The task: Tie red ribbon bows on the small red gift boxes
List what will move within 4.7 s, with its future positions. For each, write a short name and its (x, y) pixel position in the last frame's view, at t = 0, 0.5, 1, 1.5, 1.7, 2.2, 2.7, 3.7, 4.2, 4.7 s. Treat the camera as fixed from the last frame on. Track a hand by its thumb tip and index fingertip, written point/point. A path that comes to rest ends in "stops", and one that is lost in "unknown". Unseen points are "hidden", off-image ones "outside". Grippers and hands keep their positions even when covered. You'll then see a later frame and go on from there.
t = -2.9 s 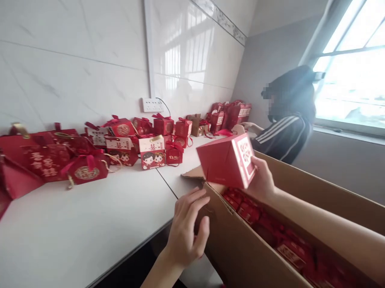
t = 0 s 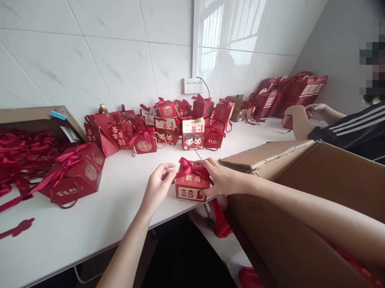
red gift box with white label and gold characters: (192, 181) (197, 181) (197, 182) (197, 180) (201, 181) (222, 175) (361, 182) (325, 250) hidden hidden
red gift box with gold emblem and cord handle: (71, 178) (71, 178) (71, 178) (71, 178) (71, 178) (71, 178) hidden hidden (65, 178) (144, 184)
left hand: (176, 166)/(177, 166) (174, 163)/(172, 166) (184, 167)/(174, 179) (182, 169)/(174, 181) (188, 168)/(185, 178) (232, 202)/(233, 208) (293, 216)/(306, 202) (302, 226)/(309, 219) (98, 166)/(46, 163) (153, 193)/(121, 180)
right hand: (202, 193)/(195, 163) (204, 162)/(207, 164) (207, 171)/(215, 176) (208, 170)/(216, 173) (210, 193)/(202, 154) (228, 186)/(227, 157) outside/(359, 172) (300, 243)/(296, 236) unknown

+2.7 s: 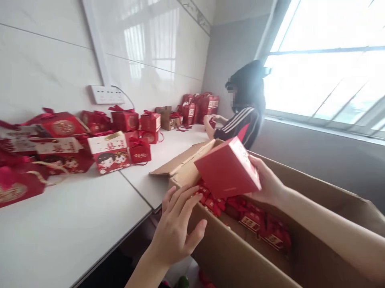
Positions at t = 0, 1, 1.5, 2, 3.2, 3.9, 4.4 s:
red gift box with white label and gold characters: (229, 170) (236, 221) hidden hidden hidden hidden hidden
red gift box with gold emblem and cord handle: hidden hidden hidden outside (132, 211) (131, 212) (131, 215)
left hand: (197, 217)/(203, 199) (208, 220)/(212, 210) unknown
right hand: (243, 158)/(228, 162) (224, 225)/(221, 220) unknown

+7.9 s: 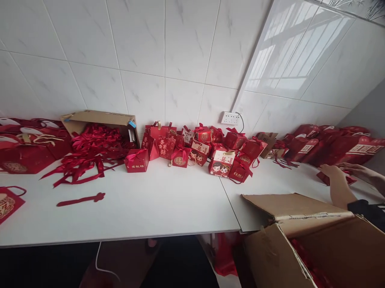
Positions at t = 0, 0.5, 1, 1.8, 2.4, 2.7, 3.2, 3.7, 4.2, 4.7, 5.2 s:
red gift box with gold lettering and cord handle: (239, 170) (239, 170) (239, 168) (209, 206) (208, 204) (207, 204) (207, 205) (211, 199) (308, 215) outside outside

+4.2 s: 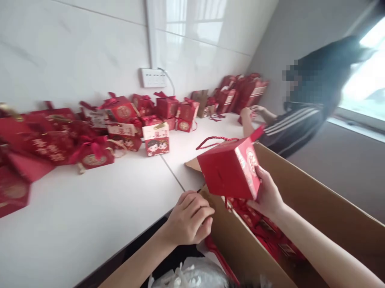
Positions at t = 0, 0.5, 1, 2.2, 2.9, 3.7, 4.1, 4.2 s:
red gift box with gold lettering and cord handle: (230, 168) (294, 200) (288, 193) (285, 198) (288, 201) (316, 221) (308, 251) (313, 256)
left hand: (209, 216)/(215, 213) (252, 210)/(257, 199) (305, 230)/(324, 211) (264, 201)/(254, 173) (269, 216)/(267, 201) (259, 233)/(256, 229) stops
right hand: (247, 169)/(231, 166) (294, 201)/(274, 200) (284, 195)/(264, 196) (284, 201)/(271, 201) (298, 203)/(279, 201) (324, 230)/(297, 219) (325, 274)/(302, 239) (328, 282)/(306, 245)

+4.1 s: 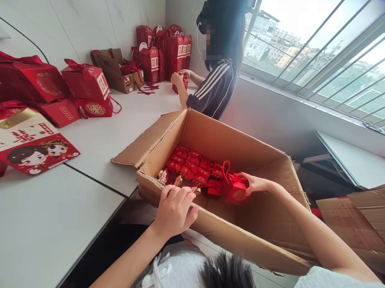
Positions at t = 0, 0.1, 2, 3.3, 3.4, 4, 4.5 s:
right hand: (246, 195)/(234, 179) (249, 198)/(237, 181) (96, 183)/(116, 182) outside/(34, 254) outside/(35, 259) unknown

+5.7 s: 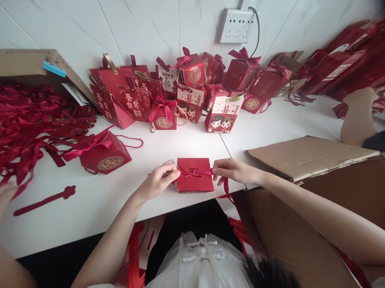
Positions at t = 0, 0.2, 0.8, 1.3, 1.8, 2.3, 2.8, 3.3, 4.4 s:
red gift box with gold emblem and satin bow: (194, 175) (196, 175) (198, 180) (197, 181) (200, 183) (200, 181) (202, 182) (202, 180) (201, 178)
left hand: (180, 171)/(170, 180) (183, 172)/(173, 182) (183, 175)/(174, 186) (187, 182)/(181, 189) (200, 169)/(201, 177) (192, 162)/(188, 165) (198, 175)/(197, 174) (195, 169)/(198, 175) (186, 164)/(191, 175)
right hand: (209, 171)/(217, 177) (207, 169)/(214, 177) (206, 178)/(206, 181) (198, 171)/(193, 176) (196, 174)/(197, 177) (196, 172)/(204, 167) (198, 169)/(204, 167) (199, 167)/(203, 168) (208, 166)/(203, 170)

